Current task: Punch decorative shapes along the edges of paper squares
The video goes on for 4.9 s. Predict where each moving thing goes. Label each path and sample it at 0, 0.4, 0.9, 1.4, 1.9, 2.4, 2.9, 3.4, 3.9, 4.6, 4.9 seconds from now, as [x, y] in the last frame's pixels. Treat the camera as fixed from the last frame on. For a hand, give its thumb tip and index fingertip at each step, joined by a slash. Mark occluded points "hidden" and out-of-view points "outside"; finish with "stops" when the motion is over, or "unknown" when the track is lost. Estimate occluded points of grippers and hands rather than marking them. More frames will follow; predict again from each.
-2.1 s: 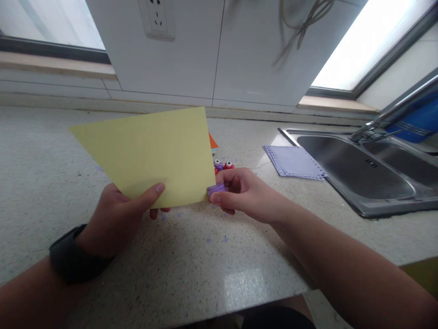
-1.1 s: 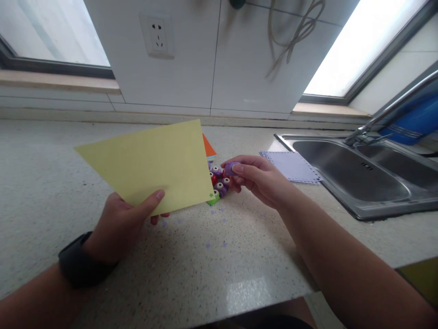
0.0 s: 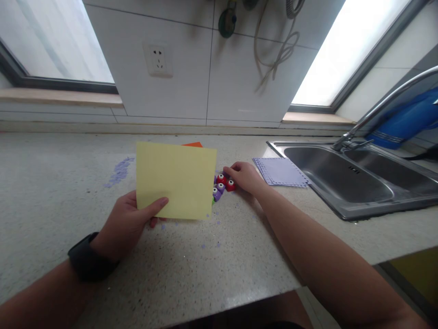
yellow paper square: [175, 181] [172, 180] [154, 166] [161, 170] [177, 183] [172, 172] [159, 172] [158, 172] [156, 171] [154, 169] [153, 169]
purple craft punch: [227, 172] [226, 172] [213, 193] [191, 238] stops
green craft punch: [213, 199] [213, 199] [213, 199] [213, 199] [213, 199] [213, 199] [213, 199] [207, 209] [202, 190] [198, 188] [198, 190]
left hand: [166, 202]/[165, 197] [166, 200]/[164, 192] [155, 189]/[150, 181] [157, 189]/[155, 182] [166, 200]/[166, 193] [173, 202]/[165, 226] [173, 199]/[162, 224] [172, 198]/[176, 212] [173, 200]/[173, 217] stops
right hand: [225, 168]/[229, 174] [227, 168]/[227, 168] [215, 198]/[215, 191] [195, 229]/[199, 222] [209, 178]/[211, 186] [204, 177]/[206, 184] [207, 204]/[208, 195] [210, 216]/[202, 205] [203, 196]/[198, 186] [200, 191]/[198, 184] [198, 194]/[197, 186]

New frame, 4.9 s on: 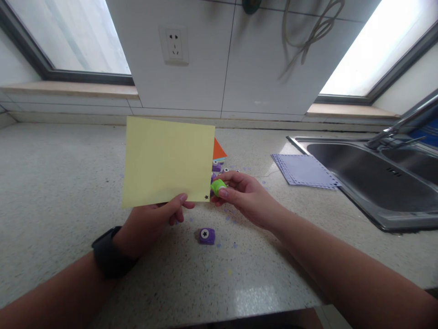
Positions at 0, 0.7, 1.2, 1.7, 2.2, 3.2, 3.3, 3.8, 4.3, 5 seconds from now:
yellow paper square: [169, 162] [164, 161] [163, 160] [164, 161] [167, 161] [168, 162] [168, 162] [168, 162] [172, 163] [179, 168]
green craft punch: [218, 187] [219, 194] [219, 205] [220, 207] [220, 207] [220, 207] [220, 207] [220, 207] [220, 207] hidden
purple craft punch: hidden hidden hidden [229, 191] [229, 197] [223, 181] [223, 181] [221, 186] [216, 192] [213, 202]
left hand: [186, 194]/[188, 210] [185, 192]/[187, 206] [183, 191]/[186, 207] [183, 192]/[186, 206] [185, 193]/[188, 208] [187, 196]/[186, 215] [187, 197]/[187, 215] [186, 197]/[188, 214] [187, 198]/[187, 216] [193, 206]/[193, 219]
right hand: [217, 192]/[215, 182] [214, 200]/[213, 192] [217, 209]/[217, 200] [232, 199]/[228, 189] [234, 200]/[227, 195] [224, 185]/[233, 177] [223, 187]/[230, 176] [220, 193]/[220, 178] [215, 198]/[213, 187] [211, 205]/[211, 208]

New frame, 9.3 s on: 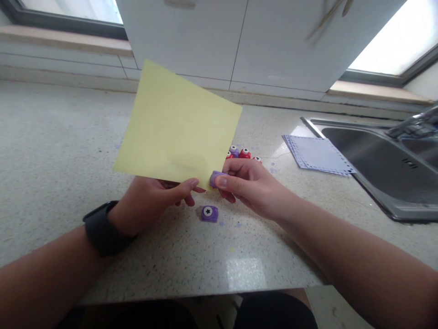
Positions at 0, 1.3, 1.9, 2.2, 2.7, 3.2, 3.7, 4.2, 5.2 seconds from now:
yellow paper square: [179, 128] [174, 117] [197, 131] [198, 132] [179, 129] [176, 125] [176, 124] [179, 126] [181, 127]
purple craft punch: [218, 179] [238, 166] [243, 187] [243, 185] [222, 173] [221, 172] [218, 175] [213, 182] [211, 184]
left hand: [197, 182]/[192, 194] [188, 164]/[191, 184] [191, 171]/[188, 193] [192, 172]/[189, 193] [193, 173]/[190, 189] [192, 173]/[188, 191] [193, 177]/[188, 194] [198, 183]/[191, 202] [197, 183]/[193, 201]
right hand: [212, 179]/[222, 188] [233, 166]/[229, 169] [237, 189]/[243, 192] [238, 188]/[236, 188] [221, 169]/[224, 173] [221, 168]/[224, 171] [217, 171]/[216, 173] [212, 182]/[212, 191] [210, 184]/[210, 192]

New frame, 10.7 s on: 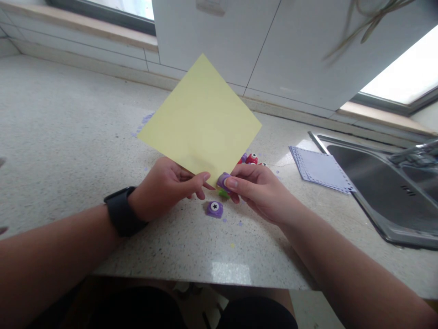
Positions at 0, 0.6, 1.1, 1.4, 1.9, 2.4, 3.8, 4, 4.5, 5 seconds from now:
yellow paper square: [201, 121] [199, 118] [198, 118] [198, 140] [210, 154] [214, 160] [208, 164] [206, 161] [208, 163] [198, 155]
purple craft punch: [225, 181] [228, 181] [228, 181] [236, 176] [249, 168] [263, 171] [256, 174] [254, 174] stops
left hand: [210, 178]/[204, 195] [209, 176]/[206, 193] [212, 177]/[209, 187] [216, 175]/[220, 172] [198, 156]/[214, 157] [193, 154]/[210, 161] [202, 163]/[203, 153] [203, 163]/[201, 154] [203, 174]/[205, 160] [199, 175]/[198, 163]
right hand: [224, 183]/[223, 188] [227, 183]/[228, 188] [229, 183]/[225, 186] [235, 180]/[235, 170] [250, 165]/[245, 162] [265, 171]/[255, 167] [256, 174]/[245, 166] [253, 173]/[244, 169] [254, 173]/[248, 170] [254, 173]/[247, 172]

